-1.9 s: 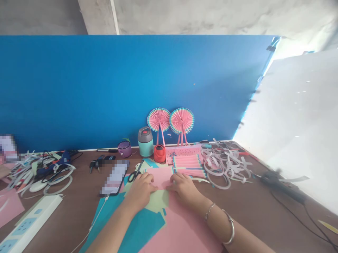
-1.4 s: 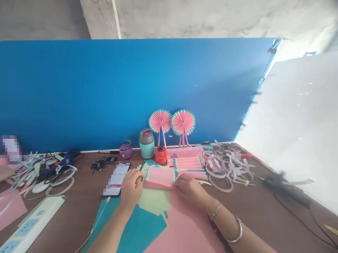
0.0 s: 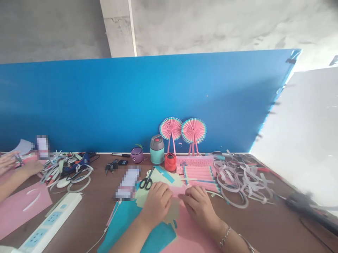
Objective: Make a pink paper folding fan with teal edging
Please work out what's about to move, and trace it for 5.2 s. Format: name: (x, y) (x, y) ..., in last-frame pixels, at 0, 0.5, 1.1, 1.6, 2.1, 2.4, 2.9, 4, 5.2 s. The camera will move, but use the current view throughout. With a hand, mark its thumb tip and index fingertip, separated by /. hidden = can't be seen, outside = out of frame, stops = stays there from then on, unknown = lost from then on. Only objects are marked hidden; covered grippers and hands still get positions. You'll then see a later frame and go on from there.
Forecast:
pink pleated paper with teal edging: (177, 192) (171, 191) (172, 193) (172, 192) (171, 192) (171, 192) (172, 191) (169, 184) (174, 187)
left hand: (168, 195)/(173, 197) (164, 202)/(168, 208) (159, 202)/(164, 208) (160, 197)/(162, 203) (158, 197)/(162, 200) (158, 196)/(161, 199) (158, 197)/(163, 201) (147, 185)/(152, 187) (165, 190)/(174, 188)
right hand: (186, 196)/(178, 196) (190, 200)/(184, 202) (193, 203)/(186, 204) (190, 198)/(186, 200) (190, 197)/(188, 201) (191, 198)/(187, 200) (190, 198)/(187, 200) (188, 196)/(183, 194) (187, 193)/(179, 191)

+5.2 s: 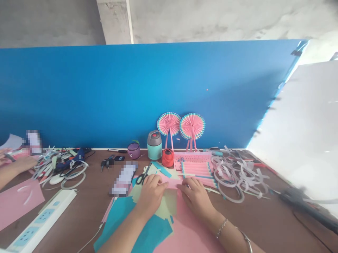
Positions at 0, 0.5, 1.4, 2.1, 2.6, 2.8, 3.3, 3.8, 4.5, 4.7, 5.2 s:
pink pleated paper with teal edging: (172, 183) (170, 185) (170, 188) (170, 188) (171, 188) (171, 187) (170, 188) (168, 184) (164, 177) (172, 182) (171, 188)
left hand: (162, 186)/(171, 184) (159, 191)/(163, 196) (157, 191)/(161, 194) (156, 191)/(161, 194) (155, 193)/(164, 193) (159, 193)/(171, 195) (152, 194)/(157, 202) (147, 183)/(153, 187) (155, 181)/(162, 175) (163, 187)/(171, 180) (160, 192)/(163, 197)
right hand: (184, 189)/(176, 187) (188, 195)/(181, 195) (186, 192)/(185, 196) (186, 192)/(184, 195) (184, 191)/(179, 192) (182, 195)/(173, 197) (194, 197)/(184, 201) (186, 192)/(182, 194) (185, 195)/(176, 189) (181, 196)/(173, 188) (185, 196)/(179, 198)

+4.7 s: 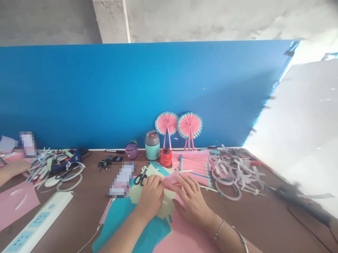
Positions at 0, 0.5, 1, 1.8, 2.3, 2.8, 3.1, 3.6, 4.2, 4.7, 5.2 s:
pink pleated paper with teal edging: (170, 181) (169, 187) (169, 189) (168, 188) (168, 188) (169, 188) (168, 188) (165, 183) (162, 174) (169, 188) (169, 190)
left hand: (161, 187)/(169, 179) (158, 192)/(161, 197) (154, 196)/(158, 200) (154, 189)/(158, 193) (154, 190)/(158, 194) (154, 191)/(165, 193) (155, 192)/(166, 199) (143, 184)/(151, 184) (162, 182)/(165, 186) (162, 191)/(170, 190) (156, 192)/(161, 197)
right hand: (179, 195)/(171, 188) (183, 195)/(178, 197) (187, 196)/(180, 197) (185, 189)/(184, 195) (186, 191)/(183, 193) (183, 191)/(175, 188) (181, 194)/(172, 196) (186, 194)/(179, 194) (180, 198)/(171, 196) (181, 196)/(175, 194) (187, 197)/(179, 194)

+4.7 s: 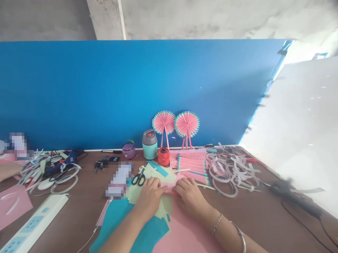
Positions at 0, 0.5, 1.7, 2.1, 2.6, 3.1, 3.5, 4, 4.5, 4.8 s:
pink pleated paper with teal edging: (167, 187) (167, 189) (166, 188) (167, 188) (164, 188) (158, 178) (165, 174) (168, 191) (167, 190) (166, 189)
left hand: (160, 190)/(168, 189) (154, 192)/(159, 196) (152, 186)/(155, 190) (156, 190)/(166, 191) (145, 188)/(149, 197) (163, 184)/(164, 192) (155, 183)/(161, 176) (157, 193)/(166, 192) (155, 190)/(159, 193) (155, 187)/(158, 192)
right hand: (179, 194)/(173, 193) (185, 195)/(177, 193) (182, 189)/(180, 193) (178, 195)/(166, 193) (186, 194)/(179, 198) (177, 191)/(172, 191) (179, 193)/(169, 186) (179, 194)/(173, 194) (183, 191)/(178, 193) (181, 187)/(178, 191)

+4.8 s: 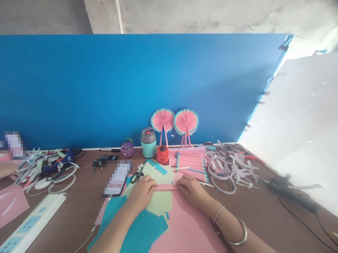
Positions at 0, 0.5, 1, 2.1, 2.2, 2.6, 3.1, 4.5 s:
pink pleated paper with teal edging: (165, 187) (166, 187) (166, 187) (162, 174) (163, 171) (159, 176) (163, 167) (167, 191)
left hand: (154, 185)/(157, 190) (154, 186)/(157, 189) (153, 186)/(163, 188) (141, 178)/(146, 176) (147, 179)/(151, 179) (159, 183)/(161, 189) (158, 181)/(160, 187) (156, 188)/(162, 192)
right hand: (180, 185)/(177, 189) (180, 184)/(178, 190) (179, 187)/(170, 187) (178, 184)/(173, 183) (177, 182)/(173, 180) (175, 185)/(172, 182) (179, 180)/(176, 175) (172, 195)/(169, 190)

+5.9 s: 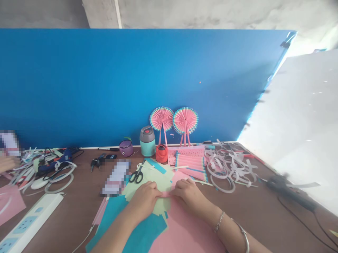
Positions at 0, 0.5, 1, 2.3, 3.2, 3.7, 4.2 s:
left hand: (157, 193)/(164, 200) (152, 192)/(156, 199) (152, 191)/(153, 200) (152, 192)/(154, 193) (155, 190)/(157, 195) (152, 191)/(160, 190) (149, 191)/(156, 200)
right hand: (177, 193)/(169, 196) (182, 190)/(179, 195) (185, 194)/(180, 196) (183, 189)/(179, 192) (177, 188)/(174, 191) (177, 189)/(171, 189) (187, 193)/(176, 194)

